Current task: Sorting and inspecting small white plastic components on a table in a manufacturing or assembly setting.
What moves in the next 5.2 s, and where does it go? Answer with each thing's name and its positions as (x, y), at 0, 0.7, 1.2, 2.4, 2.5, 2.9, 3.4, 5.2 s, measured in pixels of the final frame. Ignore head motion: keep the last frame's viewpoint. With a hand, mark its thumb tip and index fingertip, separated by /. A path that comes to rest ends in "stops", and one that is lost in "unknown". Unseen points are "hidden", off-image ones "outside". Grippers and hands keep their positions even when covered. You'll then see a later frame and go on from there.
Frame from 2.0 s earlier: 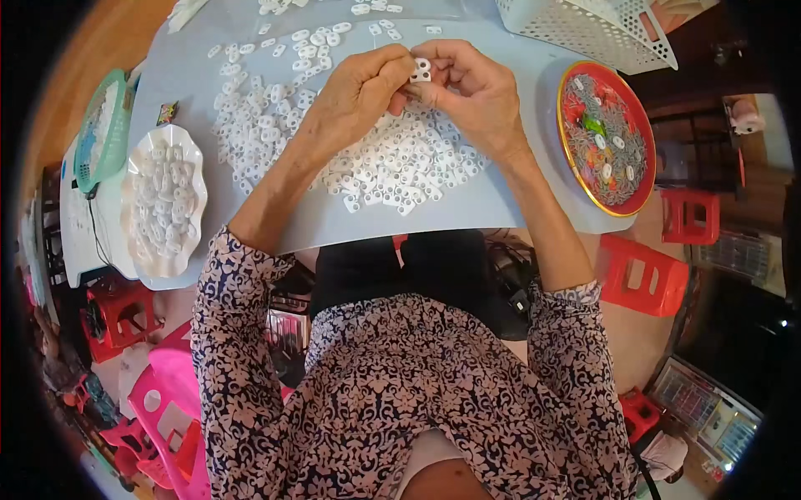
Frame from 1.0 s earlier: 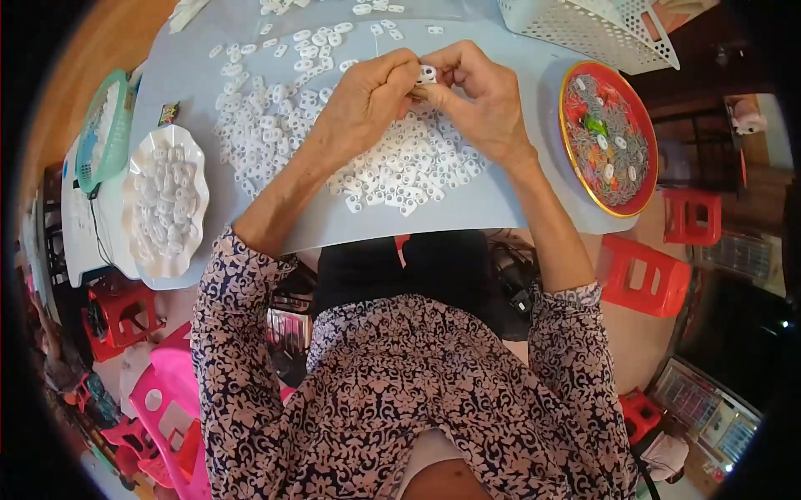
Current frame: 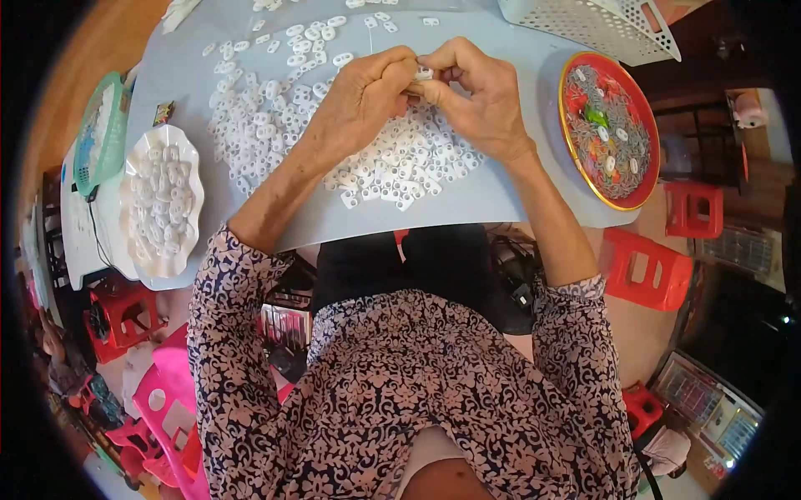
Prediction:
left hand: (410, 64)/(403, 93) (404, 57)/(405, 81) (361, 39)/(372, 57) (304, 16)/(331, 24) (306, 18)/(333, 26) (325, 24)/(339, 35) (397, 74)/(400, 68) (408, 57)/(415, 68)
right hand: (411, 89)/(430, 73) (426, 63)/(417, 53) outside (429, 29)/(427, 27) (435, 40)/(430, 38) (433, 54)/(434, 51) (431, 51)/(431, 41) (431, 46)/(424, 31)

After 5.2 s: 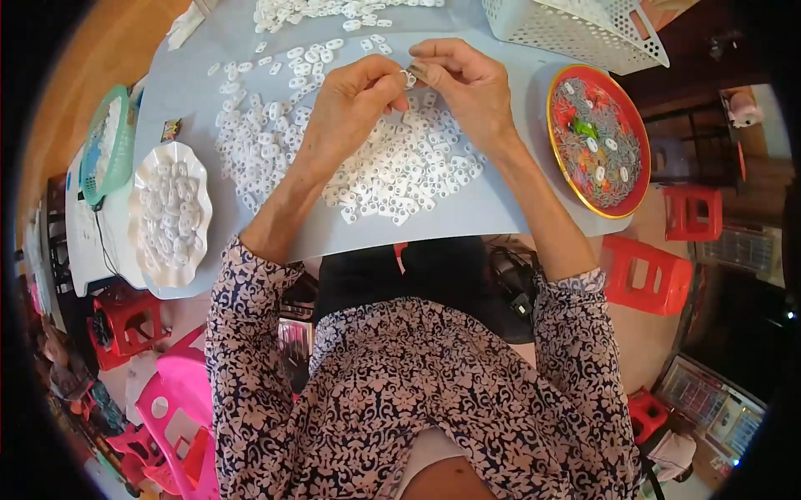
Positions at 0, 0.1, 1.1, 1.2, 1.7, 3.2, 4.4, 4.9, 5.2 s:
white oval plastic piece: (409, 79) (408, 79) (410, 81) (410, 80) (409, 80) (413, 84) (416, 74) (429, 58) (415, 68)
left hand: (400, 78)/(408, 88) (399, 77)/(407, 87) (402, 79)/(406, 93) (403, 78)/(406, 92) (398, 78)/(407, 91) (402, 82)/(407, 98) (404, 79)/(414, 88) (375, 66)/(384, 65) (312, 100)/(310, 98)
right hand: (422, 67)/(415, 52) (419, 67)/(413, 52) (417, 67)/(413, 55) (420, 65)/(415, 51) (417, 68)/(415, 51) (423, 64)/(417, 77) (419, 64)/(417, 72) (434, 55)/(426, 59) (425, 63)/(419, 66)

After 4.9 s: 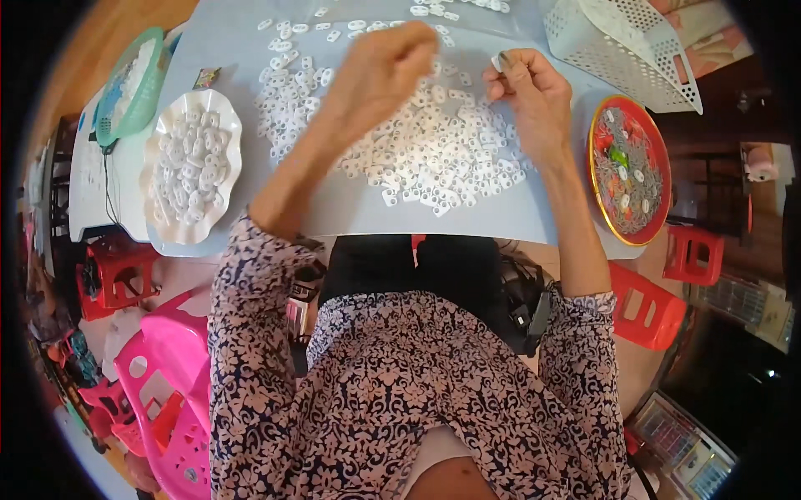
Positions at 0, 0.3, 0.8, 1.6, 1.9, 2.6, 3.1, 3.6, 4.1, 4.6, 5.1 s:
white oval plastic piece: (497, 62) (482, 68) (470, 76) (487, 65) (479, 67) (471, 78) (467, 79) (475, 74) (468, 78) stops
white oval plastic piece: hidden hidden (410, 66) (465, 65) (458, 62) (462, 58) (468, 65) (473, 59) (470, 62) (470, 70) (472, 72)
left hand: (447, 57)/(454, 57) (372, 74)/(371, 72) (400, 86)/(393, 82) (461, 71)/(470, 69) (461, 71)/(470, 67) (450, 59)/(464, 64) (456, 65)/(462, 71) (463, 62)/(467, 81) (458, 57)/(450, 83) (460, 61)/(459, 82) (462, 63)/(457, 85)
right hand: (503, 61)/(493, 63) (493, 66)/(485, 67) (480, 76)/(473, 78) (499, 63)/(486, 59) (489, 66)/(480, 60) (484, 75)/(478, 59) (482, 80)/(473, 57) (489, 71)/(480, 51) (478, 75)/(476, 51) (458, 94)/(466, 60) (459, 91)/(472, 67)

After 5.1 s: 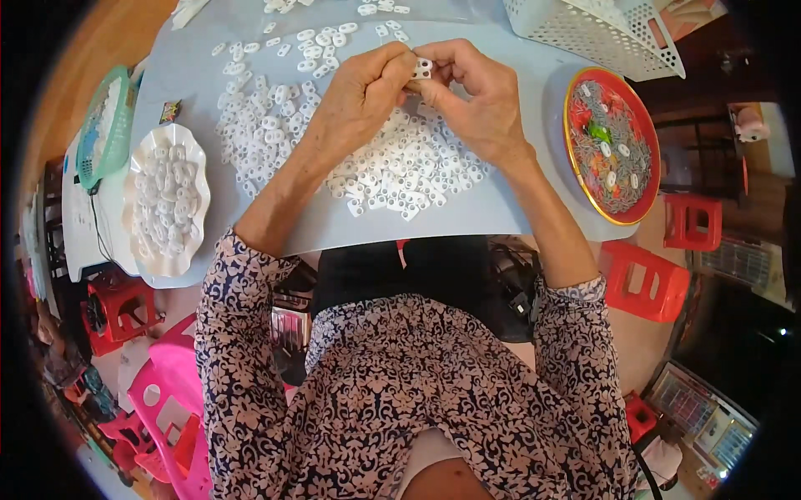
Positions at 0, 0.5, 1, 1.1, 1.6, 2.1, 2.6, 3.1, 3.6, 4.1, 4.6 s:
left hand: (409, 57)/(411, 81) (414, 60)/(414, 87) (411, 61)/(411, 89) (410, 60)/(410, 89) (412, 63)/(410, 94) (407, 81)/(409, 95) (280, 10)/(308, 7) (289, 9)/(317, 7) (334, 24)/(355, 34) (376, 42)/(395, 66) (389, 60)/(403, 67)
right hand: (412, 86)/(422, 59) (417, 85)/(430, 66) (420, 89)/(431, 74) (417, 90)/(428, 72) (419, 83)/(424, 70) (431, 76)/(423, 70) outside (370, 64)/(362, 54) (389, 46)/(375, 32) (411, 49)/(402, 41) (408, 57)/(408, 54)

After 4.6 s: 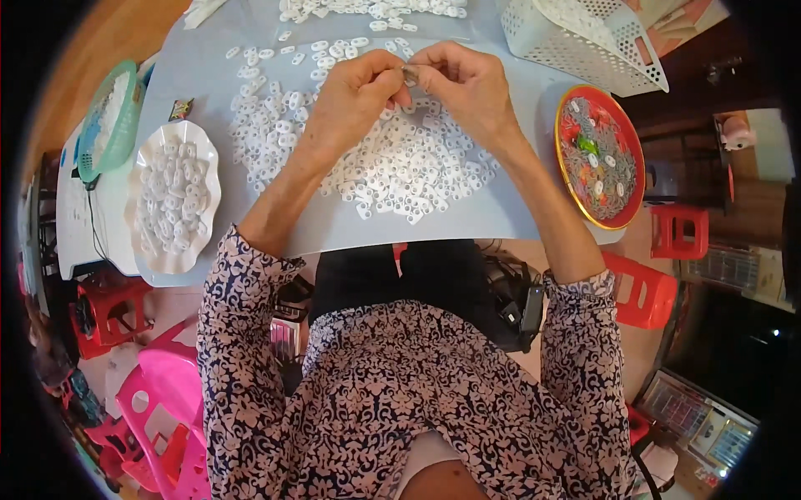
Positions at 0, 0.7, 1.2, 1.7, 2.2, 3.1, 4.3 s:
white oval plastic piece: (407, 74) (408, 71) (411, 70) (409, 66) (387, 54) (324, 15) (349, 36)
left hand: (399, 75)/(411, 82) (397, 67)/(409, 77) (403, 70)/(419, 73) (399, 67)/(411, 70) (388, 63)/(402, 68) (316, 24)/(333, 26) (348, 40)/(362, 43)
right hand: (417, 73)/(415, 70) (420, 74)/(413, 70) (424, 73)/(410, 60) (415, 70)/(413, 71) (437, 70)/(441, 74) (412, 30)/(394, 13) (480, 91)/(466, 89)

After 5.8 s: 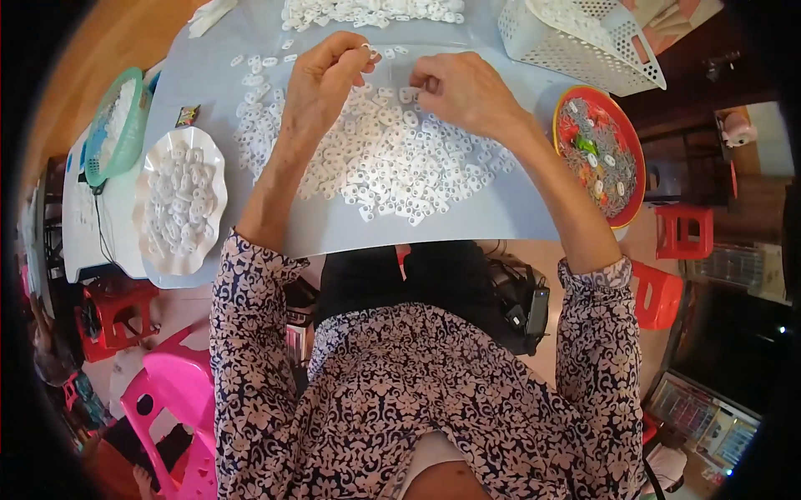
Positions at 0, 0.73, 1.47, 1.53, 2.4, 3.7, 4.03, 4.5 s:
white oval plastic piece: (368, 50) (370, 64) (374, 70) (375, 70) (380, 76) stops
left hand: (363, 55)/(373, 56) (360, 61)/(370, 67) (365, 66)/(373, 72) (368, 68)/(376, 74) (377, 75)/(383, 78) stops
right hand: (424, 87)/(420, 81) (428, 105)/(431, 102) (566, 129)/(569, 125) (566, 129)/(570, 128) (572, 118)/(570, 110) (574, 108)/(571, 106) (499, 97)/(493, 91) (481, 110)/(476, 105)

